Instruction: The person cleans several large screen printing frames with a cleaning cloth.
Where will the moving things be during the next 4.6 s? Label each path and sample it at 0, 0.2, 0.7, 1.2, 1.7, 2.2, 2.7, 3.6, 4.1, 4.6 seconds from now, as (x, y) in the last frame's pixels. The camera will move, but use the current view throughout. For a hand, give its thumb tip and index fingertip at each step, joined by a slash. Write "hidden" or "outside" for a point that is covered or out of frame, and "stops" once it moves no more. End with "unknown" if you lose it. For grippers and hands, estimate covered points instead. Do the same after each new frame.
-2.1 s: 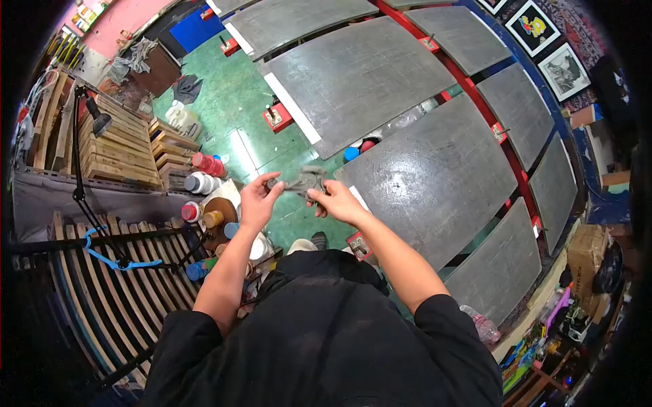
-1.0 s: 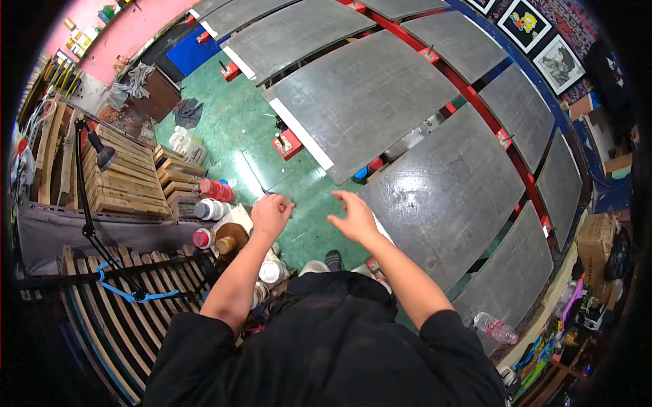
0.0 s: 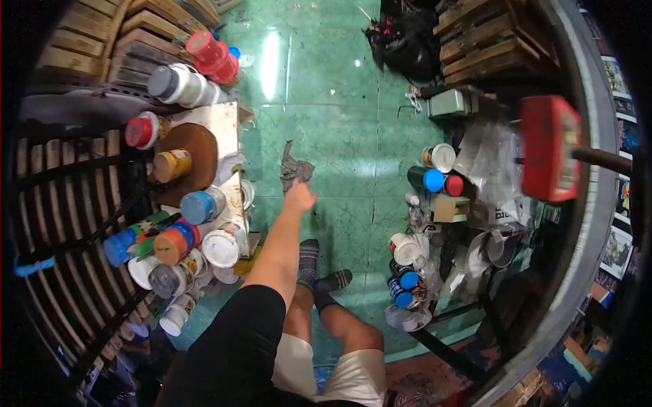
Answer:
gray cleaning cloth: (295, 169) (296, 166) (302, 190) (327, 337) (411, 322) (427, 391) outside (434, 374) outside outside
left hand: (316, 194)/(310, 188) (303, 186)/(298, 181) (296, 199)/(297, 194) (345, 354)/(344, 338) (416, 400)/(433, 378) unknown
right hand: outside/(426, 399) (416, 378)/(414, 371) (430, 403)/(422, 391) outside outside outside outside outside unknown

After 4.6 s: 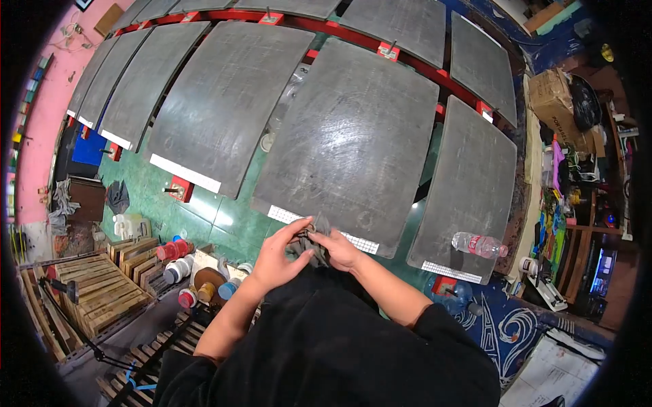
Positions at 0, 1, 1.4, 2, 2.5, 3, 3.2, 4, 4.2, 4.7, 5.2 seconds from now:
gray cleaning cloth: (312, 242) (304, 169) (317, 108) (377, 60) (297, 131) (202, 233) (216, 125) (169, 193) (173, 108) (136, 168) (176, 101)
left hand: (307, 249)/(308, 222) (275, 306)/(277, 304) (280, 317)/(279, 317) (296, 343)/(296, 346) (240, 254)/(245, 253) (221, 279)/(223, 278) (225, 307)/(229, 309) (220, 289)/(224, 289) (227, 311)/(232, 312) (202, 246)/(209, 246) (175, 206)/(183, 196)
right hand: (309, 236)/(300, 228) (300, 146)/(295, 153) (320, 115)/(318, 116) (373, 68)/(379, 61) (307, 125)/(306, 119) (210, 225)/(197, 225) (218, 124)/(222, 116) (175, 184)/(168, 186) (179, 107)/(175, 104) (146, 157)/(140, 155) (184, 101)/(175, 98)

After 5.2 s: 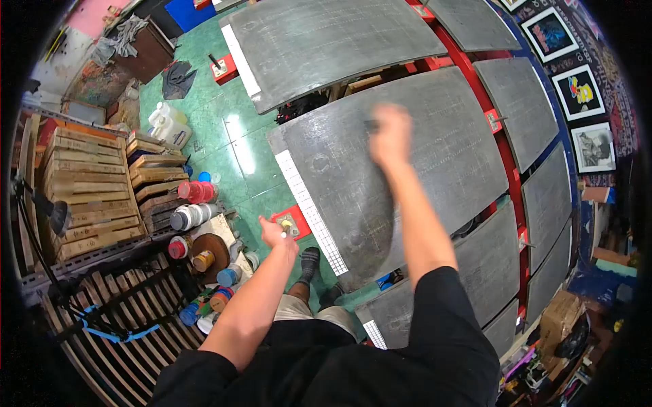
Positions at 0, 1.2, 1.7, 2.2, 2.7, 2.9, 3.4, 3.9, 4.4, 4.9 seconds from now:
gray cleaning cloth: (373, 125) (482, 153) (343, 278) (317, 330) (397, 197) (302, 254) (320, 182) (426, 308) (438, 340) hidden
left hand: (260, 216)/(276, 210) (253, 214)/(267, 216) (250, 264)/(266, 267) (243, 321)/(247, 322) (249, 327)/(253, 327) (249, 323)/(256, 320) (237, 328)/(243, 328) (299, 282)/(300, 277) (334, 282)/(352, 275) (348, 284)/(352, 286)
right hand: (383, 138)/(376, 122) (477, 155)/(477, 151) (366, 286)/(346, 265) (340, 325)/(313, 323) (401, 202)/(400, 189) (316, 262)/(295, 247) (327, 189)/(316, 172) (435, 304)/(441, 292) (427, 346)/(442, 337) (423, 299)/(435, 286)

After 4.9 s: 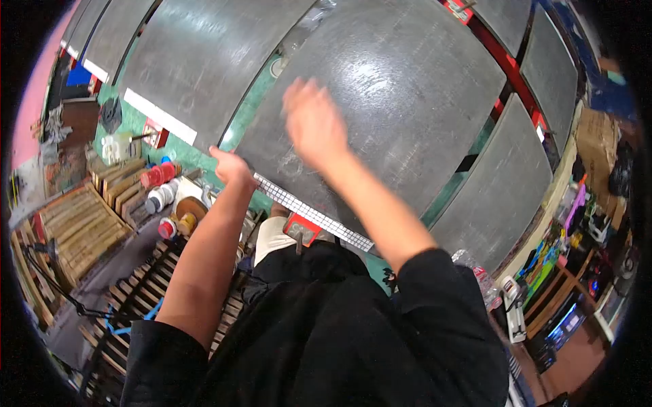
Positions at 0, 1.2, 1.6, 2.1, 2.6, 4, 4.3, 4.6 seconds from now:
gray cleaning cloth: hidden hidden hidden (338, 221) hidden (330, 183) (430, 62) hidden
right hand: (295, 116)/(295, 89) (265, 178)/(247, 158) (287, 184)/(270, 161) (345, 221)/(329, 199) (257, 163)/(244, 138) (341, 180)/(334, 157) (431, 74)/(435, 53) (333, 209)/(328, 181)

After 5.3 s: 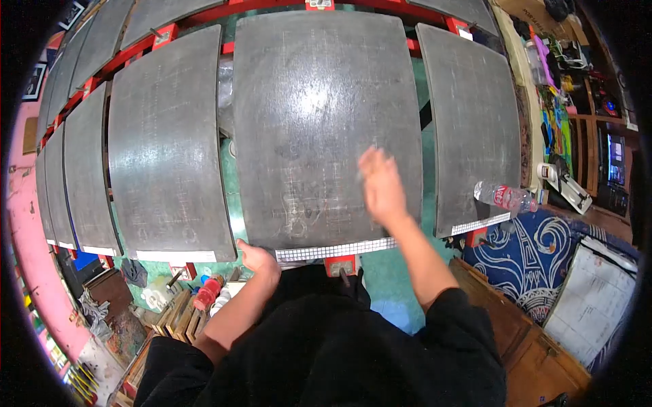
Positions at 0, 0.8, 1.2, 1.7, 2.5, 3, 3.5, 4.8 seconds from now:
gray cleaning cloth: hidden hidden hidden hidden hidden (381, 225) (374, 228) (364, 91)
left hand: (235, 238)/(251, 243) (340, 189)/(338, 174) (355, 137)/(360, 117) (396, 117)/(405, 100) (359, 233)/(382, 220) (362, 247)/(382, 231) (368, 248)/(380, 237) (367, 97)/(369, 87)
right hand: (367, 181)/(361, 157) (424, 221)/(441, 222) (423, 216)/(442, 217) (424, 216)/(442, 217) (433, 224)/(443, 219) (458, 245)/(457, 251) (478, 223)/(460, 224) (478, 219)/(460, 225)

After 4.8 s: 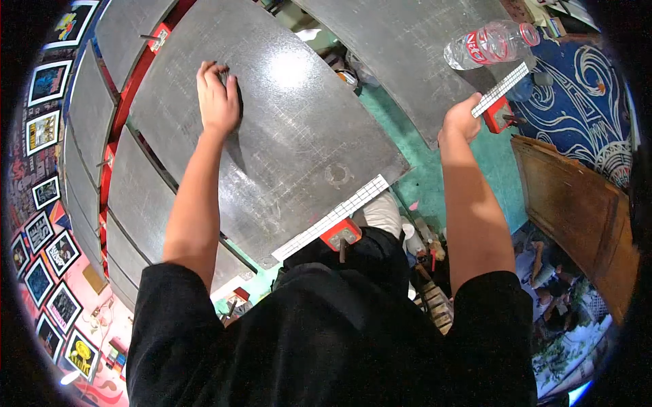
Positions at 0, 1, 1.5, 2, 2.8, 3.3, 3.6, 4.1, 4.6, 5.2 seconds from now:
gray cleaning cloth: (222, 75) hidden hidden hidden hidden hidden (231, 33) (289, 197) hidden hidden
left hand: (231, 77)/(222, 69) (262, 190)/(259, 167) (184, 77)/(177, 64) (174, 64)/(165, 55) (272, 66)/(277, 41) (325, 83)/(341, 62) (235, 44)/(233, 26) (293, 216)/(300, 190) (333, 223)/(347, 199) (394, 172)/(411, 145)

